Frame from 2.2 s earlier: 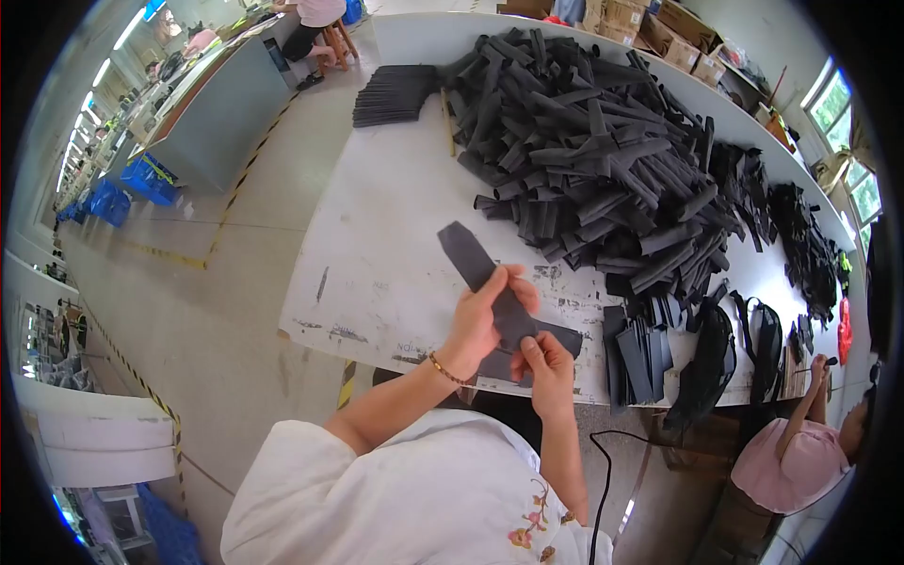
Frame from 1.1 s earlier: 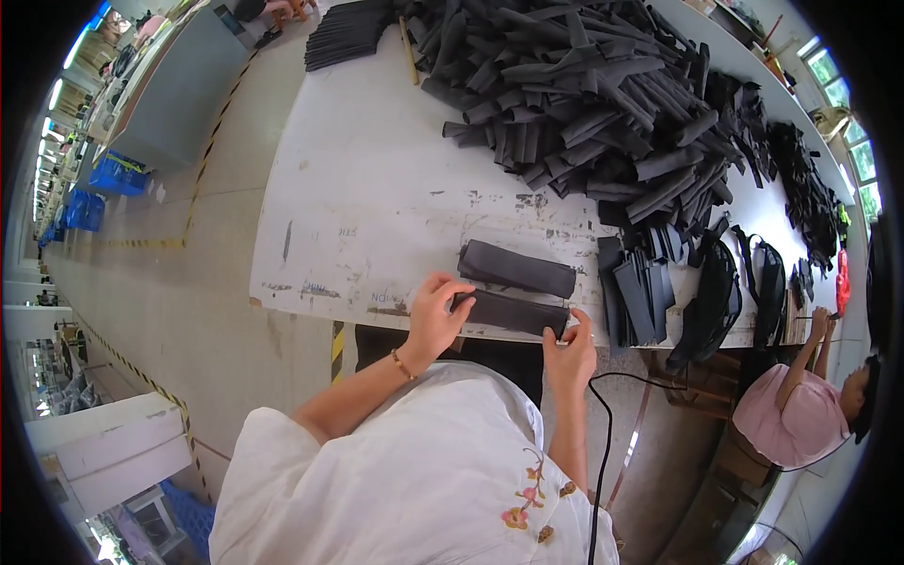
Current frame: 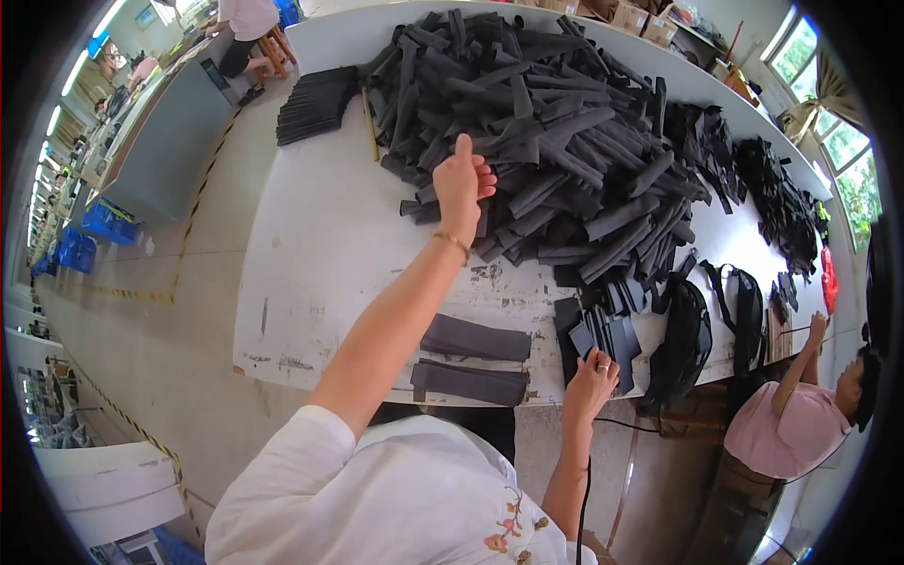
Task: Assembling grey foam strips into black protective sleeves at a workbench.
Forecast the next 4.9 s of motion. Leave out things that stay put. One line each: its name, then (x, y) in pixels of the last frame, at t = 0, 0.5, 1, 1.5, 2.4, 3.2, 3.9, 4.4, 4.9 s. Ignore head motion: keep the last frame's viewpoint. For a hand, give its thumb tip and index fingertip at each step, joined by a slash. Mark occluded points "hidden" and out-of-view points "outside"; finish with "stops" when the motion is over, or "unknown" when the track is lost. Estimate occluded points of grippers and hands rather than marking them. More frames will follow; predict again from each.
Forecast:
dark grey fabric sleeve: (494, 143) (460, 181) (421, 252) (463, 267) (471, 287) (452, 277) (449, 288) (438, 285) (437, 285)
flat black insert strip: (599, 336) (606, 349) (495, 345) (499, 357) (518, 350) (513, 347) (512, 350) (496, 359) (495, 353)
left hand: (471, 138)/(482, 161) (458, 186)/(462, 182) (409, 247)/(420, 259) (462, 281)/(472, 272) (479, 301)/(478, 283) (487, 321)/(464, 275) (499, 306)/(513, 305) (489, 316)/(509, 327) (483, 321)/(503, 331)
right hand: (583, 362)/(596, 351) (598, 360)/(615, 342) (474, 359)/(492, 353) (482, 365)/(500, 336) (507, 355)/(513, 333) (496, 350)/(513, 324) (493, 342)/(514, 334) (482, 351)/(490, 343) (485, 358)/(492, 353)

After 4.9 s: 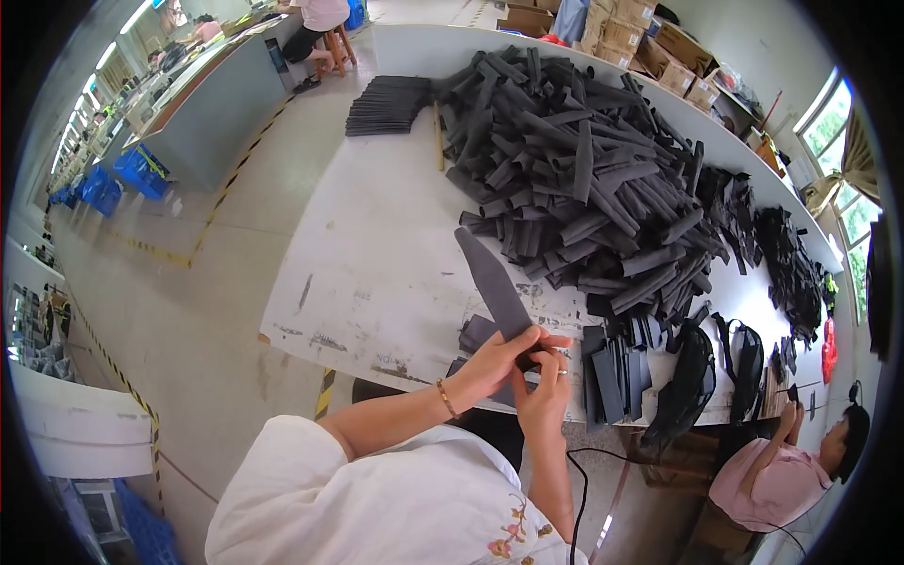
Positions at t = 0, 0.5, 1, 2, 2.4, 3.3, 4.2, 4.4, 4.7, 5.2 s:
dark grey fabric sleeve: (497, 290) (504, 294) (501, 300) (511, 320) (510, 326) (505, 323) (521, 348) (531, 350) stops
left hand: (535, 327)/(549, 339) (527, 295)/(545, 299) (528, 310)/(546, 313) (511, 302)/(535, 300) (491, 298)/(497, 294) (493, 291)/(512, 287) (506, 347)/(516, 319) (582, 290)/(585, 285) (619, 253)/(613, 253) (570, 165)/(559, 171)
right hand: (524, 364)/(533, 360) (540, 362)/(545, 359) (537, 360)/(542, 356) (555, 351)/(550, 349) (548, 352)/(546, 352) (551, 348)/(552, 353) (601, 369)/(618, 366) (594, 387)/(616, 375) (583, 395)/(600, 383) (623, 384)/(628, 377)

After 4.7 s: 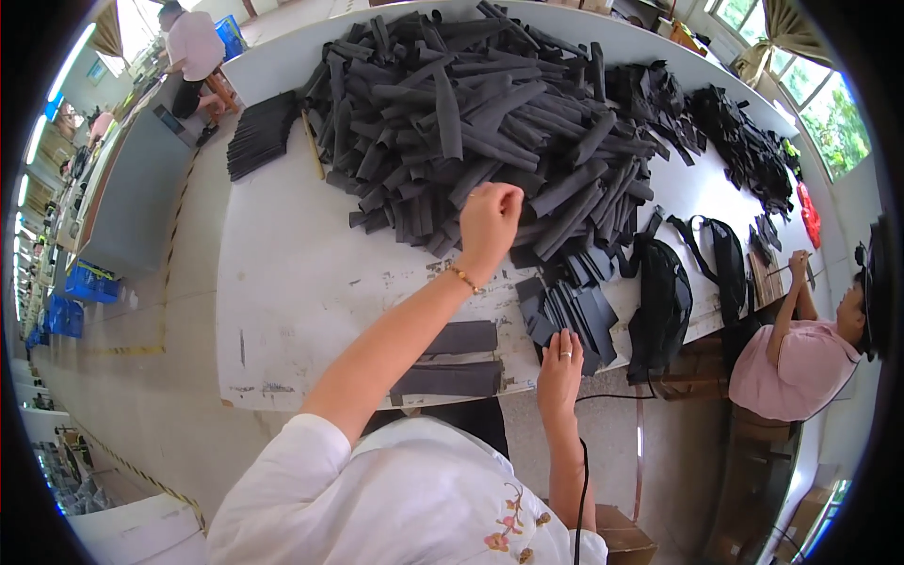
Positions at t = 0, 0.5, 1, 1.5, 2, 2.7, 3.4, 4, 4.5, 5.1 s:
dark grey fabric sleeve: (446, 113) (448, 114) (414, 176) (417, 251) (444, 263) (423, 279) (403, 281) (405, 297) (400, 299) (406, 308)
flat black insert strip: hidden (569, 320) (509, 330) (490, 336) (508, 336) (509, 332) (482, 341) hidden hidden hidden
left hand: (519, 193)/(513, 195) (436, 120)/(429, 130) (421, 179)/(422, 182) (415, 249)/(426, 251) (450, 266)/(451, 263) (458, 300)/(449, 275) (463, 302)/(484, 292) (448, 301)/(474, 287) (445, 302)/(474, 285) (424, 297)/(455, 268)
right hand: (543, 352)/(558, 334) (576, 333)/(578, 325) (495, 343)/(516, 334) (478, 347)/(503, 329) (500, 349)/(515, 327) (490, 339)/(507, 313) (471, 345)/(475, 332) (475, 334)/(480, 334) (466, 332)/(468, 328) (480, 318)/(480, 320)

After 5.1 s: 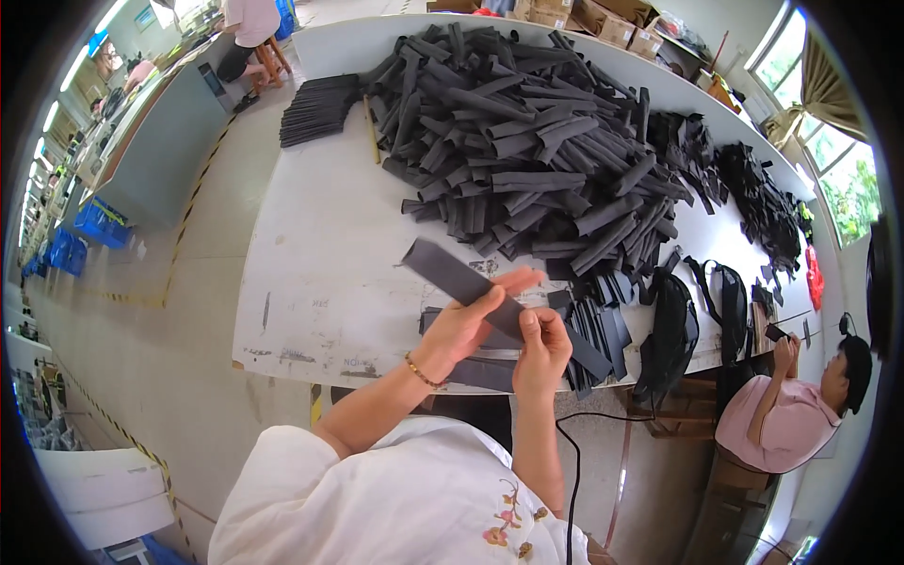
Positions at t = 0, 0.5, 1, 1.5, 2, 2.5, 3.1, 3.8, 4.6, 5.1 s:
dark grey fabric sleeve: (470, 290) (476, 300) (473, 330) (473, 368) stops
dark grey fabric sleeve: (538, 182) (538, 182) (538, 182) (538, 182) (538, 182) (538, 182) (546, 185) (469, 238) (464, 255) (475, 265)
flat black insert strip: (589, 355) (589, 355) (589, 355) (589, 355) (589, 355) (576, 346) (613, 334) (512, 328) (510, 323) (524, 320)
left hand: (489, 283)/(515, 265) (441, 276)/(451, 265) (446, 308)/(450, 302) (444, 376)/(442, 347) (448, 383)/(453, 351) (470, 329)/(475, 313) (525, 188)/(519, 182) (471, 238)/(479, 242) (472, 258)/(471, 256) (481, 268)/(482, 263)
right hand: (527, 313)/(526, 316) (533, 317)/(537, 312) (532, 338)/(530, 341) (508, 378)/(527, 365) (506, 395)/(530, 359) (565, 365)/(583, 342) (600, 354)/(612, 332) (505, 341)/(524, 315) (512, 339)/(519, 316) (524, 329)/(523, 309)

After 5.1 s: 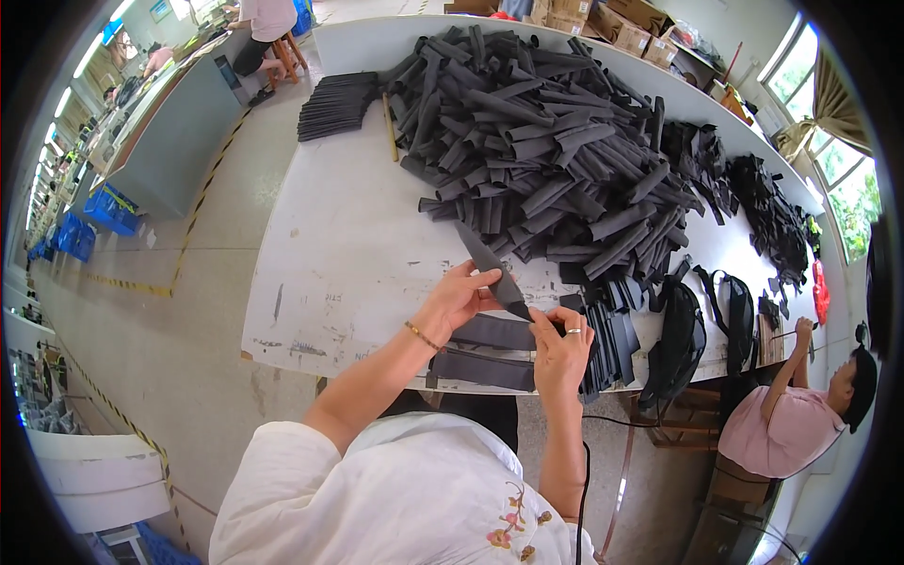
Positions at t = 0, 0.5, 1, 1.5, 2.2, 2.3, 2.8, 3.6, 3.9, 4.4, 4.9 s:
dark grey fabric sleeve: (490, 266) (487, 266) (478, 264) (484, 267) (470, 258) (462, 267) (455, 256) (449, 288) (453, 285) (461, 289) (480, 296)
flat black insert strip: (538, 321) (544, 316) (539, 317) (543, 322) (529, 326) (519, 331) (506, 329) hidden hidden hidden hidden
left hand: (495, 269)/(496, 264) (491, 271)/(496, 262) (487, 273)/(488, 258) (486, 275)/(491, 257) (493, 283)/(487, 255) (504, 287)/(508, 268) (505, 282)/(514, 292) (490, 301)/(519, 304) (491, 292)/(526, 289) (465, 271)/(492, 256) (428, 264)/(438, 259)
right hand: (537, 330)/(536, 310) (543, 329)/(542, 309) (542, 330)/(539, 310) (546, 332)/(541, 312) (519, 330)/(533, 306) (510, 331)/(525, 308) (494, 330)/(507, 313) (502, 341)/(510, 340) (499, 335)/(510, 330) (528, 309)/(526, 313) (544, 305)/(545, 314)

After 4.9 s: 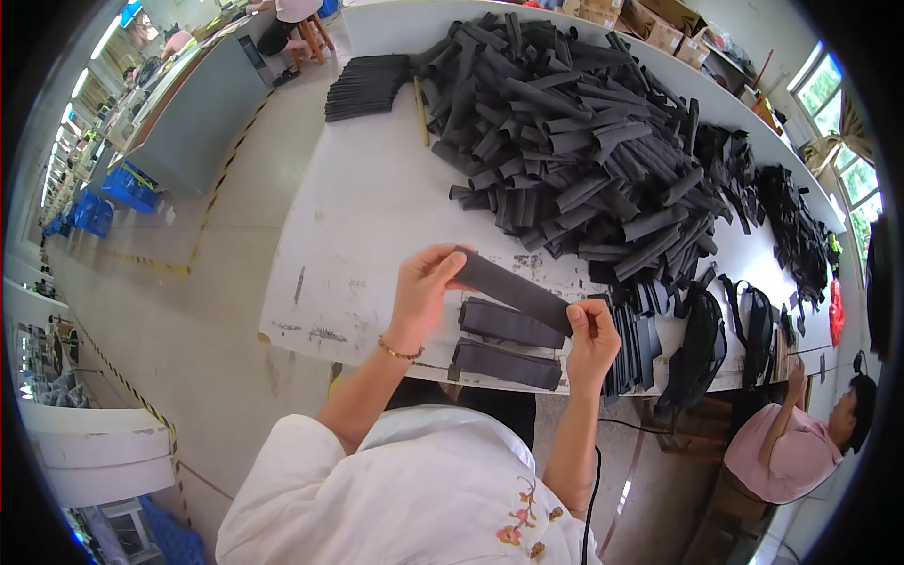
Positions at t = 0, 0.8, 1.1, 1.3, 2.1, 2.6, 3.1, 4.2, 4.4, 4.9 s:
dark grey fabric sleeve: (511, 290) (515, 325) (515, 325) (515, 325) (515, 325) (515, 325) (515, 325) (515, 325) hidden hidden
dark grey fabric sleeve: hidden hidden hidden (578, 190) (534, 252) (512, 256) (521, 269) (484, 261) stops
flat black insert strip: hidden hidden hidden (621, 337) (646, 335) (563, 333) (564, 318) (539, 326) (538, 330) hidden
left hand: (459, 254)/(470, 249) (489, 260)/(486, 258) (569, 183)/(567, 180) (571, 181)/(566, 179) (525, 264)/(532, 265) (520, 260)/(527, 255) (523, 274)/(537, 263) (523, 275)/(536, 281) (520, 274)/(532, 281) (510, 260)/(533, 261)
right hand: (574, 304)/(575, 312) (588, 333)/(605, 326) (602, 360)/(621, 349) (601, 357)/(613, 349) (640, 350)/(643, 341) (555, 347)/(577, 326) (576, 338)/(577, 317) (524, 335)/(533, 325) (526, 334)/(534, 324) (528, 335)/(534, 335)

